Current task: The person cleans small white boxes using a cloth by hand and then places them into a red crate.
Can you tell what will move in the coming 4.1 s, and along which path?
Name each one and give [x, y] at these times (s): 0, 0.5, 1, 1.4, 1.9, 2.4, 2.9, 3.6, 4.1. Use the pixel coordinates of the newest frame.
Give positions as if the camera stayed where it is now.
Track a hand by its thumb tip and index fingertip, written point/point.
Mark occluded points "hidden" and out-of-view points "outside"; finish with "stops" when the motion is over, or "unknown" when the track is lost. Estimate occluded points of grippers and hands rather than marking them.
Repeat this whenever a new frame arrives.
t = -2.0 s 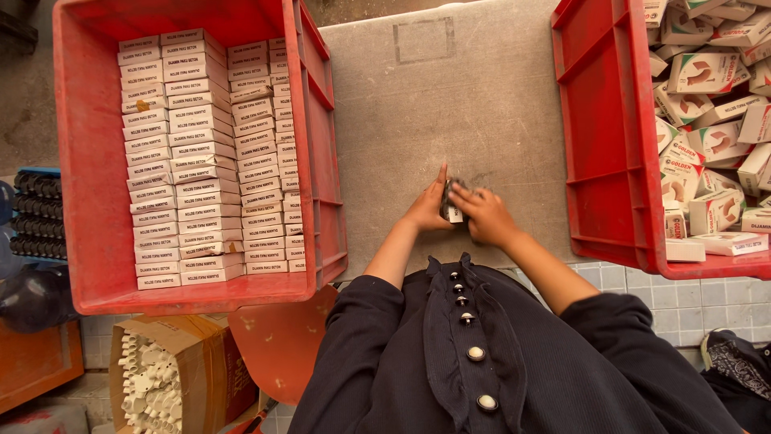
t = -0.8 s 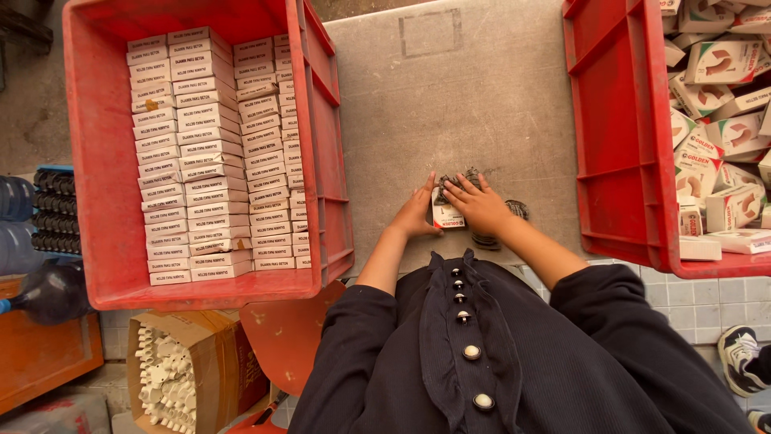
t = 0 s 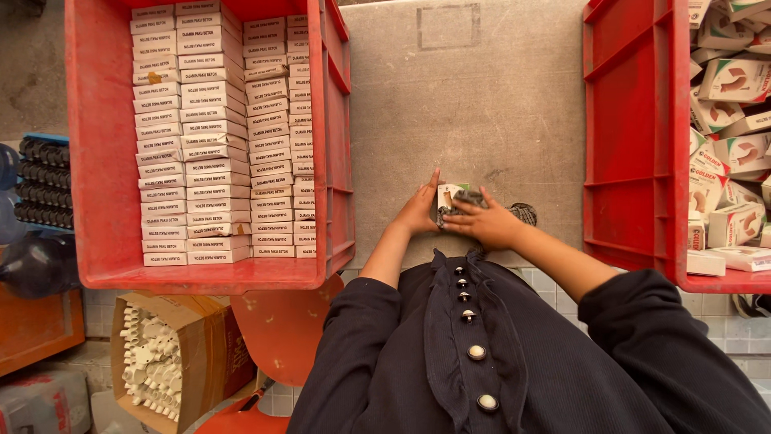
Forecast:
dark striped cloth: [496, 210] [498, 209] [497, 223] [508, 211] [468, 215] [498, 208] [503, 204] [508, 208] [504, 211]
left hand: [443, 231]/[438, 168] [442, 232]/[435, 168] [442, 233]/[439, 169] [445, 227]/[474, 177] [448, 231]/[454, 167] [449, 233]/[454, 170] [449, 229]/[452, 169] [450, 233]/[449, 167] [451, 228]/[442, 162]
right hand: [486, 230]/[444, 224] [476, 224]/[442, 211] [509, 216]/[491, 192] [508, 196]/[492, 178] [481, 227]/[462, 211] [500, 218]/[478, 216] [488, 227]/[456, 223] [516, 228]/[490, 218] [476, 226]/[444, 211]

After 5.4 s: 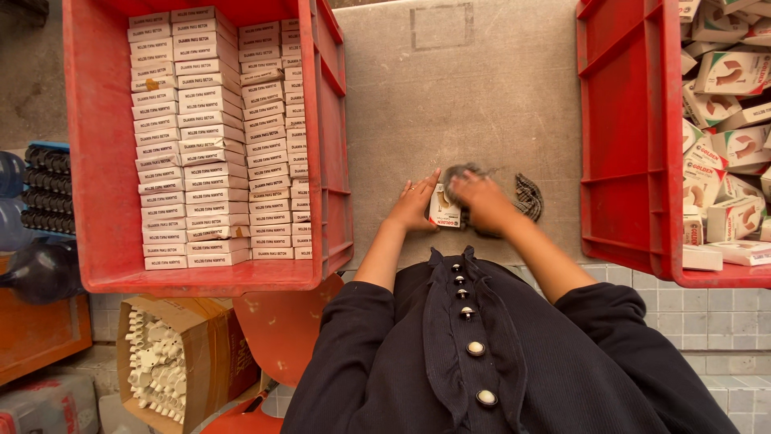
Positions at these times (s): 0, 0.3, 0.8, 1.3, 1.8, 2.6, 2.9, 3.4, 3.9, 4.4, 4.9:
dark striped cloth: [496, 195] [501, 208] [501, 211] [499, 206] [498, 200] [492, 199] [485, 202] stops
small white box: [446, 209] [444, 202] [442, 203] [444, 211] [443, 207] [428, 181] [420, 167] [228, 91] [261, 29] [247, 23] [241, 15]
left hand: [436, 232]/[439, 170] [434, 230]/[438, 170] [437, 232]/[434, 170] [439, 234]/[435, 171] [439, 233]/[433, 170] [439, 213]/[408, 165] [443, 209]/[384, 156] [236, 99]/[184, 83] [252, 25]/[230, 30] [231, 27]/[229, 32] [218, 15]/[240, 28]
right hand: [479, 209]/[450, 187] [477, 229]/[446, 224] [463, 231]/[436, 221] [467, 223]/[438, 211] [472, 224]/[457, 193] [490, 230]/[481, 204] [452, 182]/[438, 158] [266, 82]/[266, 60] [289, 21]/[297, 29] [278, 20]/[290, 21] [265, 17]/[286, 18]

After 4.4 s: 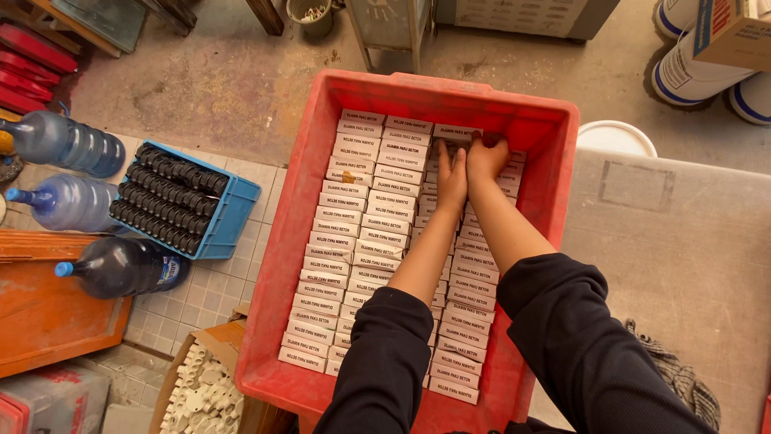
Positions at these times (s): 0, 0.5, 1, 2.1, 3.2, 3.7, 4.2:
left hand: [459, 148]/[440, 142] [452, 135]/[449, 138] [472, 140]/[458, 140] outside outside outside outside
right hand: [477, 133]/[487, 135] [486, 140]/[496, 140] [520, 138]/[515, 148] outside outside outside outside

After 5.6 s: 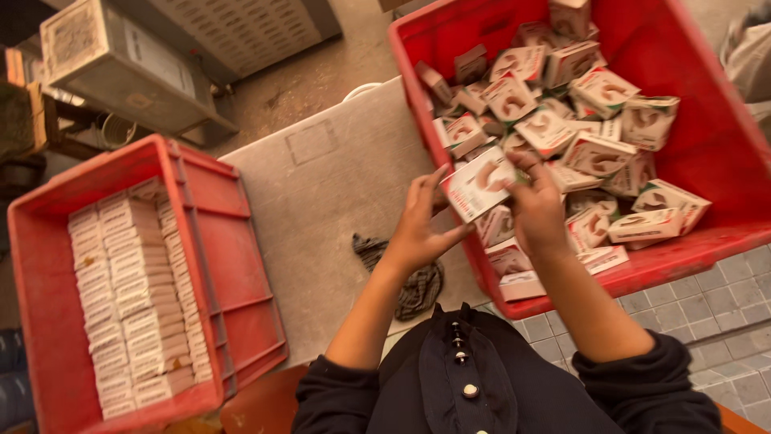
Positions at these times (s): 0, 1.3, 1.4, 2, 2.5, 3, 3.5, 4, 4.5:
dark striped cloth: [410, 282] [386, 291] [384, 287] [386, 287] [377, 282] [374, 283] [372, 281] [401, 291] [353, 288]
small white box: [481, 183] [327, 293] [327, 297] [326, 293] [325, 297] [325, 298] [322, 281] [313, 291] [310, 283]
left hand: [473, 229]/[447, 166] [330, 318]/[312, 268] [329, 318]/[308, 267] [329, 318]/[306, 265] [330, 319]/[307, 266] [330, 317]/[307, 266] [328, 315]/[304, 265] [327, 316]/[297, 263] [326, 313]/[293, 264]
right hand: [506, 180]/[511, 155] [337, 321]/[333, 296] [327, 314]/[328, 285] [339, 301]/[327, 277] [332, 309]/[319, 280] [333, 306]/[317, 284] [335, 313]/[319, 295] [375, 272]/[366, 270] [313, 331]/[302, 303]

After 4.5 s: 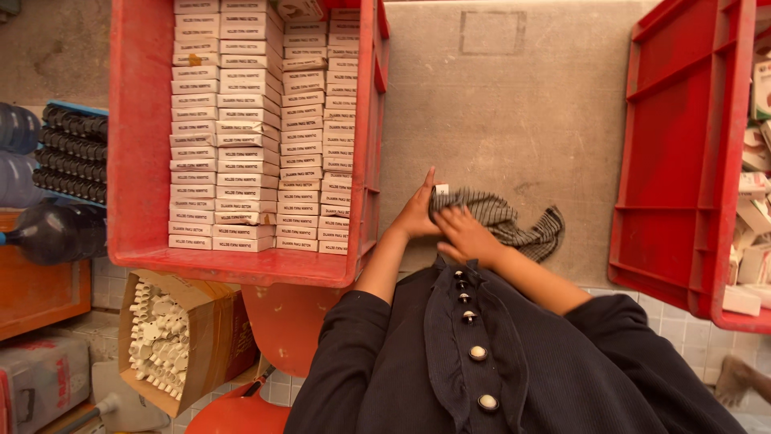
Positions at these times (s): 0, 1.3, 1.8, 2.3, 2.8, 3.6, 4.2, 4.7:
dark striped cloth: [501, 222] [500, 229] [506, 224] [508, 227] [511, 236] [511, 231] [515, 232] [516, 235]
small white box: [442, 195] [454, 207] [448, 213] [452, 212] [455, 211] [456, 203] stops
left hand: [447, 233]/[431, 168] [447, 237]/[451, 176] [445, 234]/[445, 178] [446, 234]/[444, 176] [446, 235]/[442, 176] [444, 234]/[441, 176] stops
right hand: [433, 246]/[430, 213] [488, 200]/[482, 181] [448, 219]/[445, 193] [457, 211]/[448, 192] [461, 201]/[461, 191] [454, 241]/[441, 224] [469, 237]/[447, 221] [462, 233]/[441, 218]

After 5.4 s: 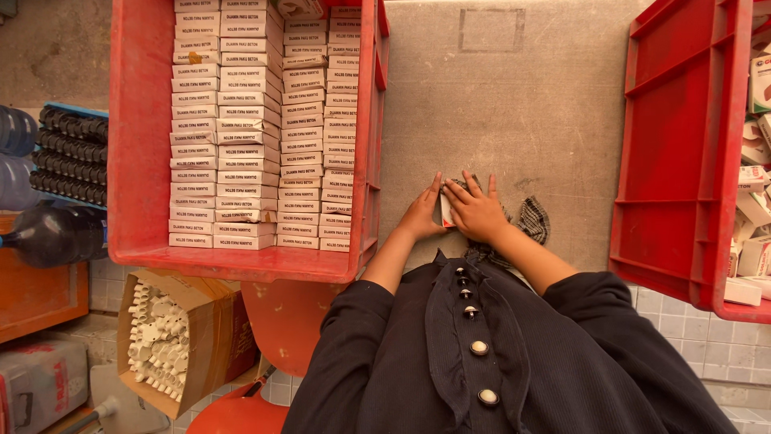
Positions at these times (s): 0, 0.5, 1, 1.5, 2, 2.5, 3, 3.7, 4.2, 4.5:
dark striped cloth: [508, 229] [511, 229] [500, 232] [487, 226] [485, 220] [495, 214] [499, 207] [502, 210] [502, 223] [505, 215]
small white box: [449, 210] [450, 208] [458, 205] [444, 204] [448, 206] [451, 207] [452, 208] [466, 192] stops
left hand: [445, 232]/[438, 172] [445, 232]/[438, 172] [445, 234]/[438, 172] [444, 230]/[437, 171] [446, 228]/[437, 172] [447, 231]/[438, 172] [448, 231]/[438, 172] [466, 229]/[456, 162] stops
right hand: [452, 210]/[442, 187] [453, 212]/[439, 194] [491, 228]/[490, 186] [447, 195]/[446, 183] [445, 219]/[440, 191] [469, 208]/[446, 189] [461, 205]/[440, 189] [482, 209]/[456, 203] [487, 213]/[467, 212] [485, 216]/[464, 213]

